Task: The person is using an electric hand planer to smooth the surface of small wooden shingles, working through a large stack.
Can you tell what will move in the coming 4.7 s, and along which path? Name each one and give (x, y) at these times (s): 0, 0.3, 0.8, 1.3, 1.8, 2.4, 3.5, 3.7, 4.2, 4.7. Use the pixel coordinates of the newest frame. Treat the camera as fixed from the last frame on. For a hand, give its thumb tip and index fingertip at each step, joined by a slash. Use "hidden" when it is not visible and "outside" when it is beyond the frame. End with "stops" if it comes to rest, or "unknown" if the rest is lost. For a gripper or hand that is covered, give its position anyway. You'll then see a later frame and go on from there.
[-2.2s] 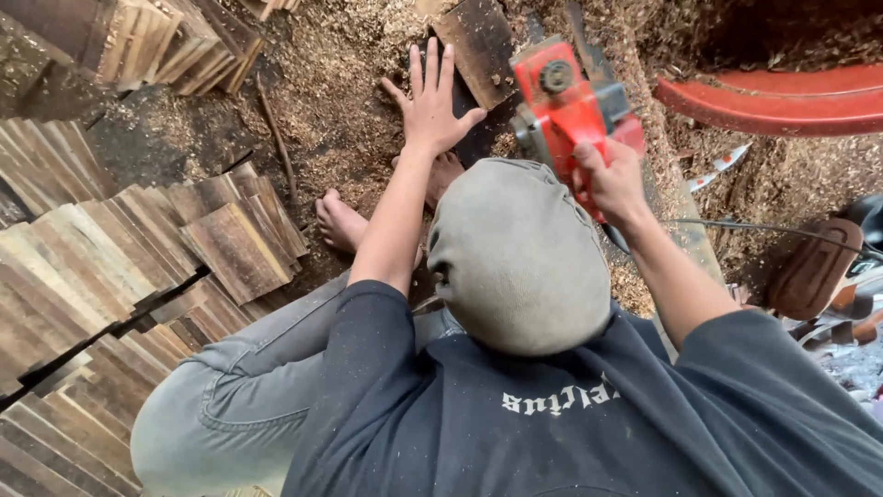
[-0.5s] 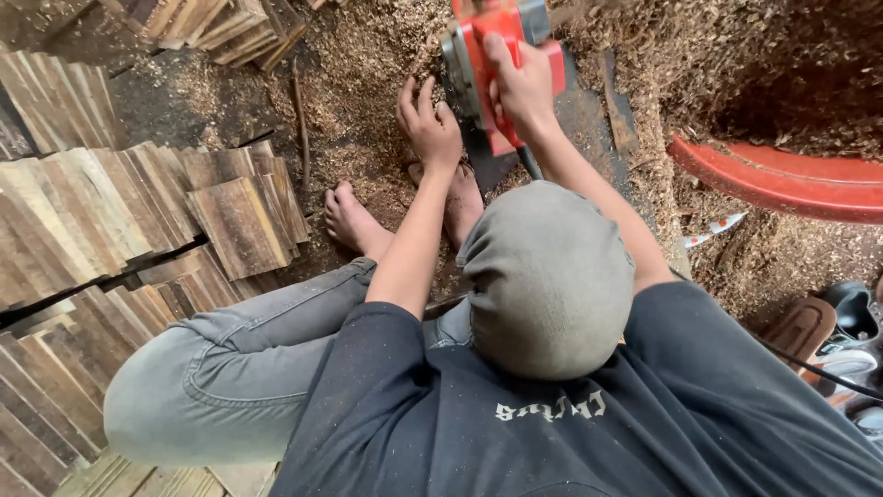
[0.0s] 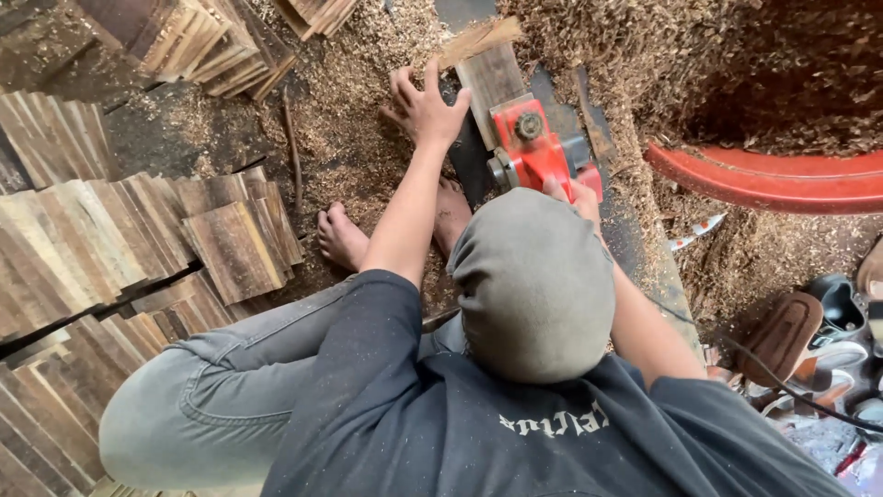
red electric hand planer: (538, 155) (525, 107) (508, 57) (521, 153) (482, 64) (609, 169) (605, 167) (606, 168) (603, 186) (602, 174)
small wooden shingle: (493, 86) (493, 86) (493, 86) (493, 86) (495, 85) (498, 85) (206, 244) stops
small wooden shingle: (301, 14) (301, 14) (301, 14) (301, 14) (301, 14) (301, 14) hidden hidden hidden outside
left hand: (467, 93)/(440, 64) (456, 96)/(432, 70) (451, 107)/(438, 85) (462, 71)/(438, 41) (429, 125)/(416, 101) (509, 109)/(500, 88) (248, 209)/(184, 193) (260, 213)/(180, 209) (356, 29)/outside (428, 31)/outside
right hand: (547, 177)/(554, 202) (531, 117)/(534, 160) (504, 8)/(500, 53) (524, 176)/(525, 196) (478, 32)/(482, 74) (624, 198)/(615, 218) (613, 201)/(610, 222) (614, 197)/(605, 214) (628, 209)/(603, 210) (623, 212)/(603, 223)

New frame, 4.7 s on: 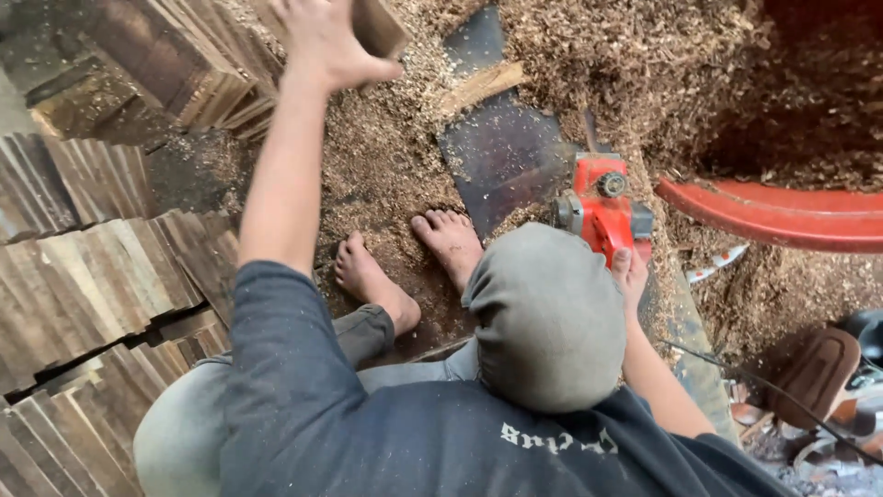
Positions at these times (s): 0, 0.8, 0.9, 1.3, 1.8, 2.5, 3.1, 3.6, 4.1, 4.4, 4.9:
red electric hand planer: (604, 214) (589, 216) (575, 206) (536, 156) (518, 113) (491, 132) (548, 199) (514, 120) (527, 196) (507, 166) (498, 126)
small wooden shingle: (366, 25) (496, 157) (496, 157) (496, 157) (496, 157) (496, 157) (496, 157) (496, 157) (496, 157) (496, 157) (513, 158)
left hand: (427, 92)/outside (514, 178)/(494, 127) (500, 168)/(479, 125) (487, 175)/(467, 140) (473, 173)/(453, 141) (455, 172)/(439, 140) (480, 145)/(422, 124) (472, 166)/(438, 137) (456, 121)/(407, 113) (432, 136)/(410, 126) (458, 173)/(440, 152)
right hand: (624, 253)/(607, 261) (603, 242)/(590, 257) (583, 237)/(582, 256) (538, 149)/(537, 180) (517, 80)/(515, 117) (490, 120)/(494, 155) (554, 209)/(557, 232) (512, 82)/(508, 117) (528, 212)/(524, 223) (504, 170)/(510, 199) (499, 102)/(495, 134)

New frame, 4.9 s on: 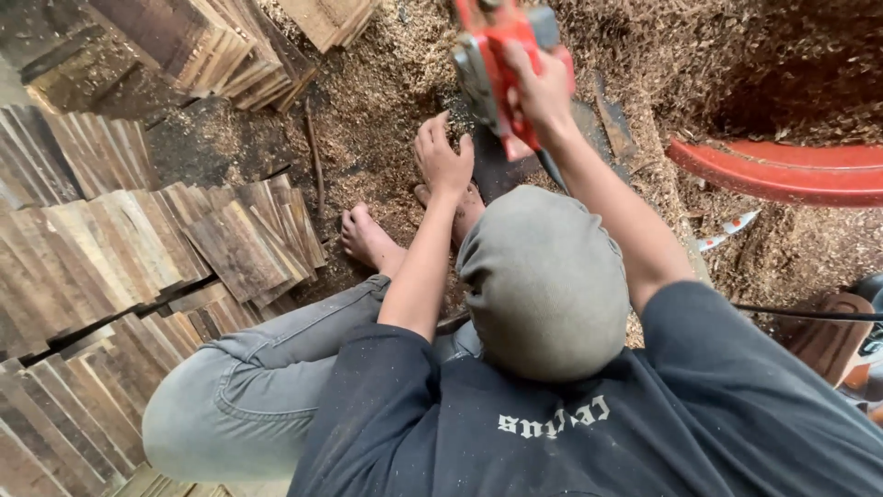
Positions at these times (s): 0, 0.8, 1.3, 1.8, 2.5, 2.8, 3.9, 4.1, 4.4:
red electric hand planer: (506, 69) (624, 191) (607, 180) (563, 119) (531, 58) (549, 135) (561, 128) (564, 137) (550, 100)
small wooden shingle: (522, 69) (540, 56) (512, 77) stops
left hand: (463, 132)/(444, 111) (510, 75)/(502, 64) (514, 137)/(500, 95) (498, 131)/(480, 100) (501, 132)/(479, 101) (471, 130)/(449, 102) stops
right hand: (507, 41)/(502, 80) (637, 206)/(620, 234) (619, 200)/(605, 223) (566, 116)/(566, 151) (528, 3)/(525, 44) (551, 143)/(551, 165) (562, 125)/(563, 166) (570, 140)/(571, 173) (551, 84)/(548, 121)

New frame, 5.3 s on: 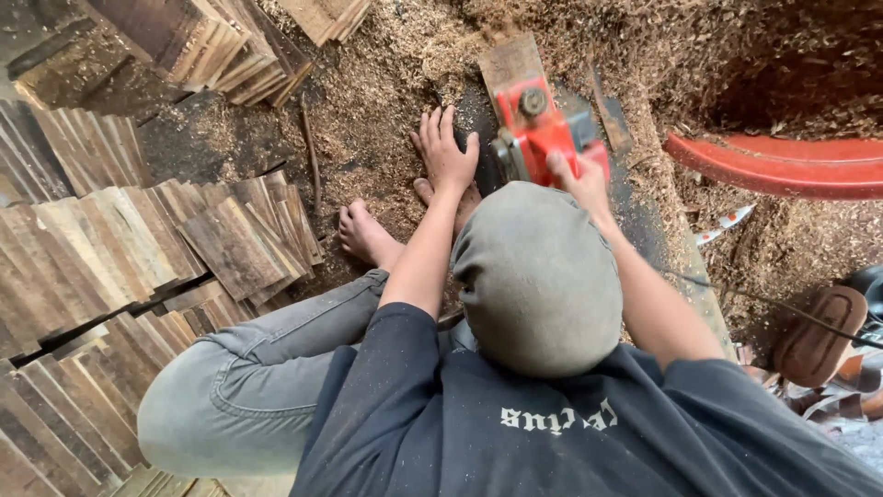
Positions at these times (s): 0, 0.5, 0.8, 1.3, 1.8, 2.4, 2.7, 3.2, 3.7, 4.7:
red electric hand planer: (544, 138) (517, 84) (508, 62) (610, 139) (624, 163) (624, 154) (621, 144) (590, 136) (602, 131) (580, 136)
small wooden shingle: (510, 72) (510, 72) (510, 72) (510, 72) (532, 60) (203, 205) (224, 236) (246, 239) stops
thin brown stick: (310, 152) (310, 152) (310, 152) (310, 152) (310, 152) (310, 152) (310, 152) (312, 133) (399, 107) (666, 128)
left hand: (476, 136)/(451, 106) (473, 133)/(453, 107) (472, 132)/(453, 106) (529, 146)/(513, 98) (508, 68)/(508, 58) (144, 174)/(154, 176) (191, 220)/(152, 222) (338, 154)/(304, 138) (400, 118)/(415, 107) (521, 161)/(518, 139)
right hand: (549, 155)/(551, 173) (514, 69)/(517, 107) (495, 22)/(495, 62) (622, 158)/(603, 179) (631, 178)/(617, 199) (618, 177)/(611, 183) (596, 178)/(595, 178) (546, 173)/(546, 181) (540, 181)/(566, 145) (667, 125)/(680, 123)

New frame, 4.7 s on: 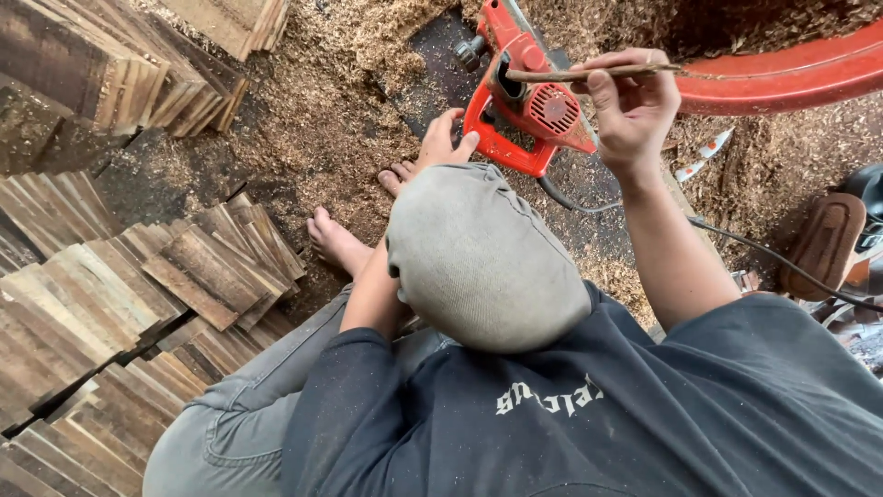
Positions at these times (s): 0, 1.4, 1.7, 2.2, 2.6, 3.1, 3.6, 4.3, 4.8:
thin brown stick: (590, 73) hidden (510, 82) (525, 40) (527, 38) (525, 39) (518, 36) (539, 29) (254, 103)
left hand: (472, 134)/(465, 112) (476, 132)/(470, 108) (476, 130)/(470, 106) (471, 125)/(468, 101) (472, 125)/(467, 100) (472, 127)/(468, 101) (470, 124)/(464, 99) (486, 123)/(460, 76) (300, 133)/(275, 126)

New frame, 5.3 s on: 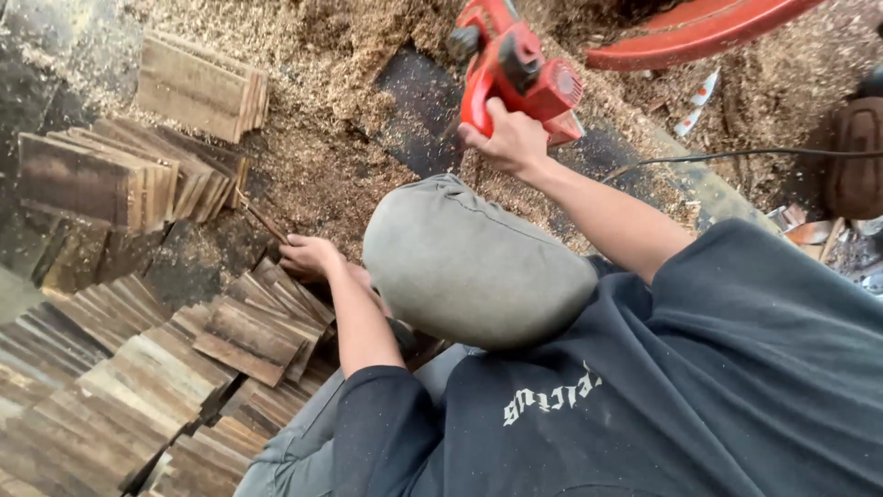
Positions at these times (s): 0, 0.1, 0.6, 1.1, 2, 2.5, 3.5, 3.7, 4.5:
red electric hand planer: (517, 76) (527, 62) (530, 82) (559, 138) (537, 119) (534, 125) (419, 80) (401, 73) (432, 121)
small wooden shingle: (193, 88) (193, 88) (193, 88) (193, 88) (175, 70) (357, 119) (307, 100) stops
thin brown stick: (263, 221) (266, 215) (281, 210) (279, 216) (274, 229) stops
left hand: (288, 238)/(281, 243) (292, 239)/(282, 241) (300, 240)/(277, 239) (286, 192)/(249, 192) (304, 62)/(212, 78) (455, 172)/(419, 130) (420, 134)/(377, 120) (420, 134)/(377, 119) (362, 126)/(348, 99)
right hand: (456, 130)/(487, 120) (470, 111)/(496, 106) (524, 100)/(522, 112) (567, 168)/(565, 163) (559, 146)/(551, 148) (552, 139)/(544, 156) (405, 63)/(426, 95) (376, 29)/(394, 66) (430, 125)/(453, 150)

